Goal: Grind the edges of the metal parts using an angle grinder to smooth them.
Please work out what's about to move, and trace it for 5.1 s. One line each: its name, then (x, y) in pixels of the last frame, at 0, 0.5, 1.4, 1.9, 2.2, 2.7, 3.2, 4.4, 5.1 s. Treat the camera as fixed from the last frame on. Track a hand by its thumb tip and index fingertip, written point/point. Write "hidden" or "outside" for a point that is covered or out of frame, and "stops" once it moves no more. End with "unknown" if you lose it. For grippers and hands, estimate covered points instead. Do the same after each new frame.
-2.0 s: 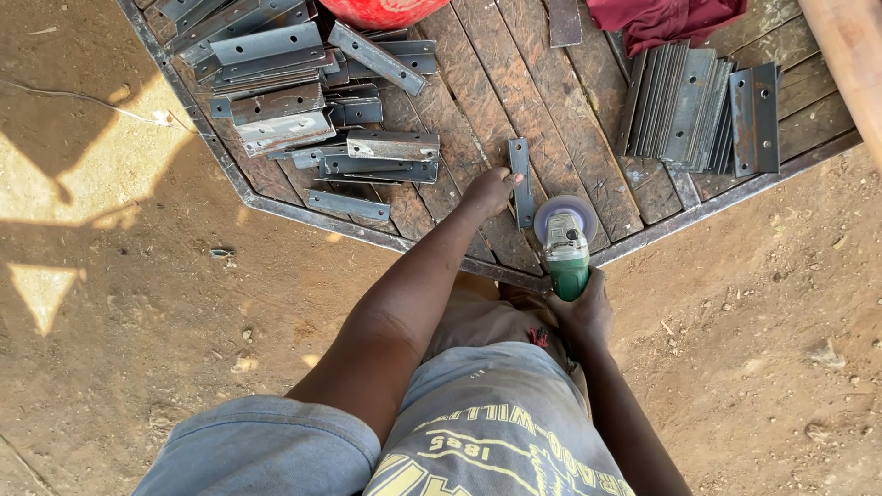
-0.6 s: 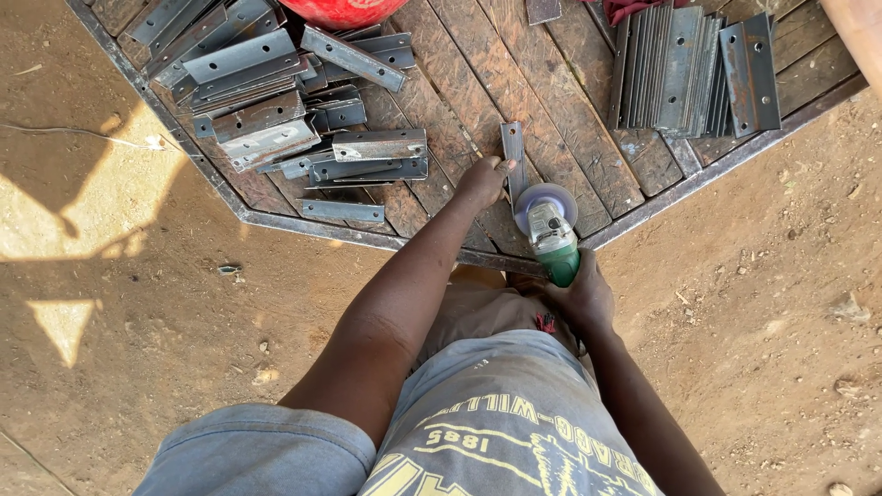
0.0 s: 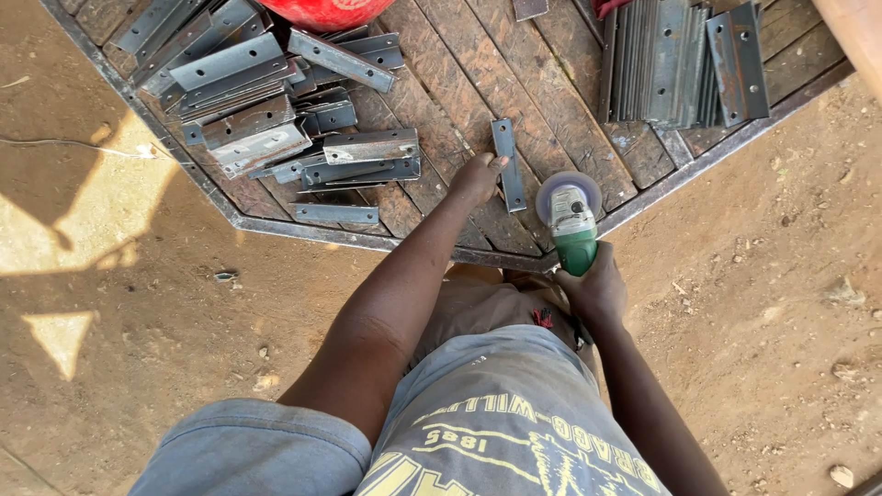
green angle grinder: (576, 242) (578, 243) (585, 234) (579, 220) (577, 218) (566, 211) (563, 214) (576, 220) (568, 214)
steel angle bracket with holes: (509, 165) (509, 166) (521, 204) (522, 203) (523, 204) (525, 206) (523, 203) (521, 209) (522, 211)
left hand: (502, 153)/(500, 176) (505, 156)/(500, 176) (513, 219)/(503, 212) (508, 216)/(504, 213) (508, 217)/(503, 214) (511, 217)/(507, 213) (509, 216)/(505, 210) (506, 223)/(503, 220) (503, 223)/(503, 219)
right hand: (560, 277)/(592, 251) (564, 278)/(595, 253) (563, 262)/(598, 245) (555, 246)/(591, 229) (554, 246)/(590, 226) (548, 241)/(582, 219) (545, 245)/(579, 224) (559, 250)/(593, 226) (551, 244)/(584, 219)

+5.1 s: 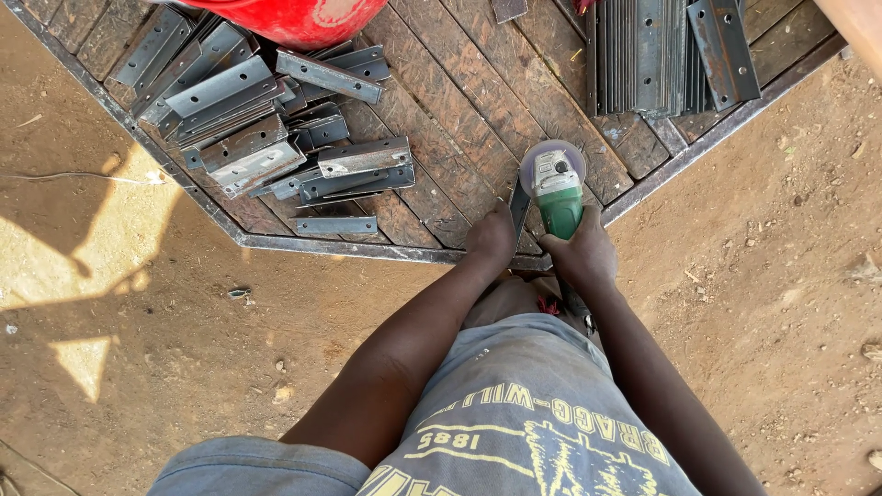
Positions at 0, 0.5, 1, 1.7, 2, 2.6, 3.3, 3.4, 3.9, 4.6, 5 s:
green angle grinder: (561, 211) (566, 211) (561, 212) (606, 229) (616, 239) (613, 245) (624, 258) (623, 256) (578, 250) (550, 224) (547, 234)
steel angle bracket with holes: (518, 211) (518, 212) (517, 213) (517, 209) (510, 211) (515, 212) (494, 200) (496, 206) (503, 216) stops
left hand: (501, 224)/(500, 219) (501, 225)/(497, 214) (504, 223)/(499, 214) (509, 229)/(495, 220) (497, 221)/(488, 225) (508, 210)/(474, 200) (488, 208)/(474, 194) (495, 201)/(477, 201) (490, 224)/(485, 229) (492, 232)/(485, 227) (490, 231)/(482, 223)
right hand: (545, 242)/(578, 215) (545, 242)/(580, 216) (548, 241)/(578, 220) (583, 244)/(615, 233) (588, 250)/(619, 247) (573, 259)/(603, 256) (588, 271)/(610, 263) (591, 270)/(611, 264) (557, 256)/(569, 248) (511, 239)/(541, 233) (520, 251)/(553, 239)

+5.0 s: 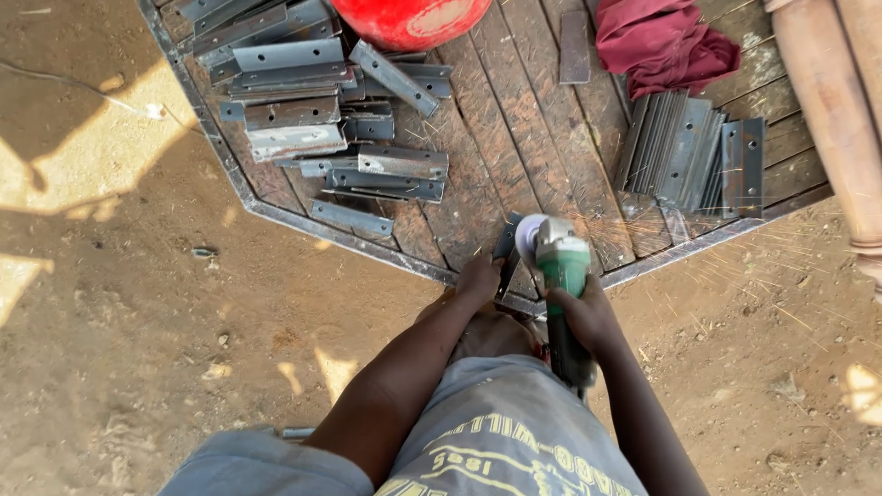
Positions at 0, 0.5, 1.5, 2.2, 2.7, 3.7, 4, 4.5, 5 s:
green angle grinder: (564, 282) (561, 277) (563, 268) (613, 306) (580, 293) (578, 281) (580, 291) (583, 271) (595, 302)
steel angle bracket with holes: (506, 251) (505, 252) (506, 247) (520, 246) (520, 249) (520, 249) (523, 246) stops
left hand: (495, 263)/(487, 253) (495, 261)/(488, 254) (496, 257)/(486, 252) (510, 275)/(498, 256) (508, 276)/(499, 259) (514, 279)/(502, 257) stops
right hand: (537, 291)/(565, 288) (537, 286)/(560, 284) (541, 281)/(572, 273) (597, 308)/(602, 308) (560, 293)/(572, 290) (555, 284)/(572, 282) (556, 295)/(575, 293) (552, 274)/(572, 271) (566, 309)/(584, 307)

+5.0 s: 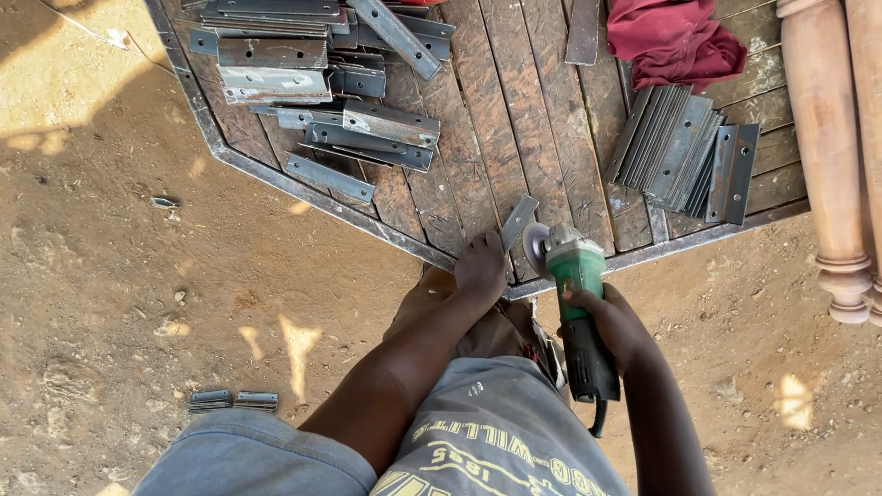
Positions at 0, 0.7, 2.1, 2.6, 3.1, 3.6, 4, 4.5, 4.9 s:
green angle grinder: (579, 292) (580, 299) (602, 306) (615, 322) (622, 340) (600, 330) (604, 312) (576, 253) (559, 219)
steel angle bracket with holes: (511, 229) (521, 232) (508, 242) (496, 189) (487, 177) (496, 177) (503, 196) (498, 202) (497, 206)
left hand: (497, 267)/(487, 236) (502, 252)/(494, 232) (483, 247)/(495, 235) (499, 215)/(497, 187) (492, 236)/(473, 241) (502, 181)/(507, 181) (511, 221)/(506, 214) (493, 232)/(482, 241) (492, 235)/(485, 240)
right hand: (550, 297)/(566, 297) (554, 305)/(587, 302) (573, 306)/(592, 310) (587, 318)/(604, 326) (595, 326)/(603, 337) (586, 321)/(590, 331) (589, 302)/(592, 310) (548, 251)/(563, 257) (543, 216)/(567, 223)

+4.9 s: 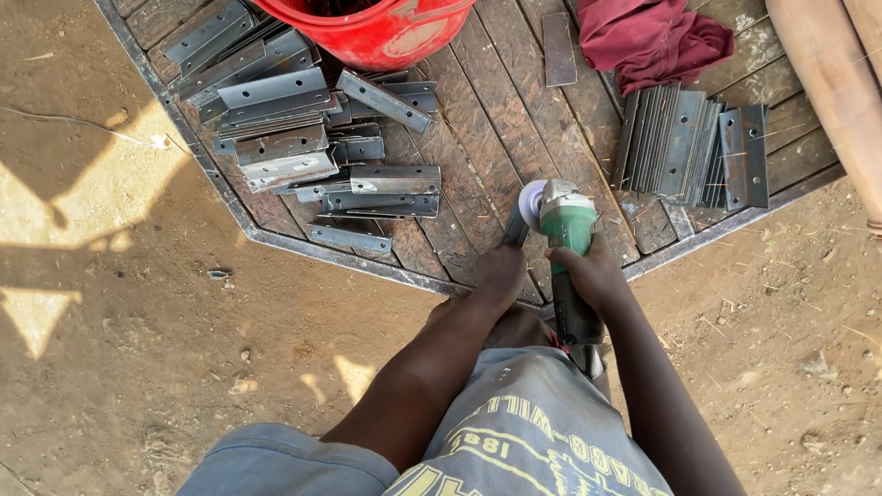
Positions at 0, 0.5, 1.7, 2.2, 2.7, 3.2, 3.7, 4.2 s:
green angle grinder: (569, 245) (567, 252) (583, 264) (580, 258) (597, 268) (627, 308) (594, 274) (578, 254)
steel angle bracket with holes: (514, 231) (513, 234) (519, 227) (517, 225) (521, 220) (541, 230) (539, 238) (537, 243)
left hand: (513, 263)/(508, 269) (511, 261)/(505, 267) (513, 261)/(510, 268) (513, 258)/(509, 263) (516, 258)/(508, 268) (527, 250)/(511, 237) (521, 261)/(515, 272) (525, 261)/(517, 275)
right hand: (552, 247)/(579, 246) (533, 258)/(570, 254) (573, 271)/(576, 263) (553, 263)/(587, 261) (564, 277)/(597, 271) (600, 303)/(615, 308) (566, 277)/(589, 277) (548, 256)/(580, 255)

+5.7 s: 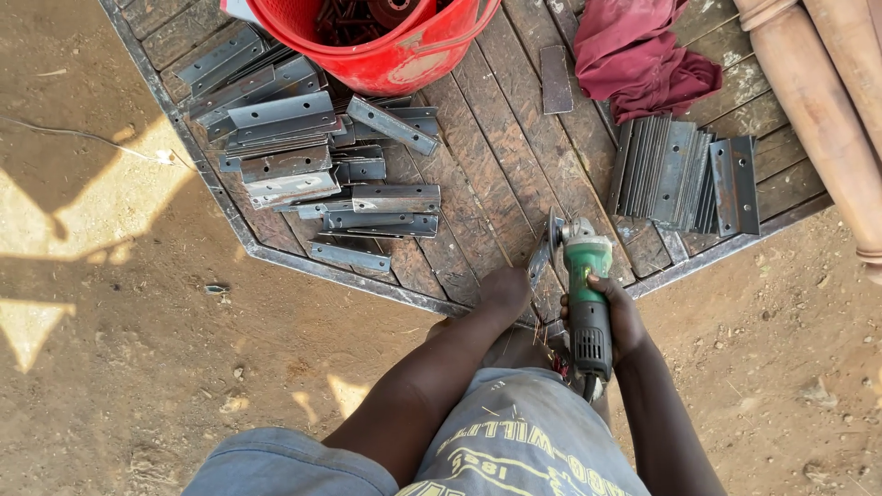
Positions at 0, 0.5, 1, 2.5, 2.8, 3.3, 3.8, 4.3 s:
green angle grinder: (587, 282) (584, 273) (615, 289) (628, 340) (666, 366) (697, 414) (692, 431) (711, 458)
steel angle bracket with holes: (539, 258) (537, 264) (531, 242) (546, 246) (518, 266) (453, 289) (361, 212) (396, 192)
left hand: (519, 283)/(514, 298) (520, 282)/(515, 300) (509, 268)/(509, 272) (513, 271)/(513, 271) (499, 282)/(498, 276) (440, 296)/(431, 302) (353, 206)/(349, 181) (588, 286)/(573, 291)
right hand: (586, 285)/(567, 295) (558, 276)/(583, 278) (590, 291)/(619, 297) (605, 340)/(623, 342) (656, 366)/(664, 365) (726, 416)/(693, 379) (724, 438)/(683, 404) (746, 466)/(715, 431)

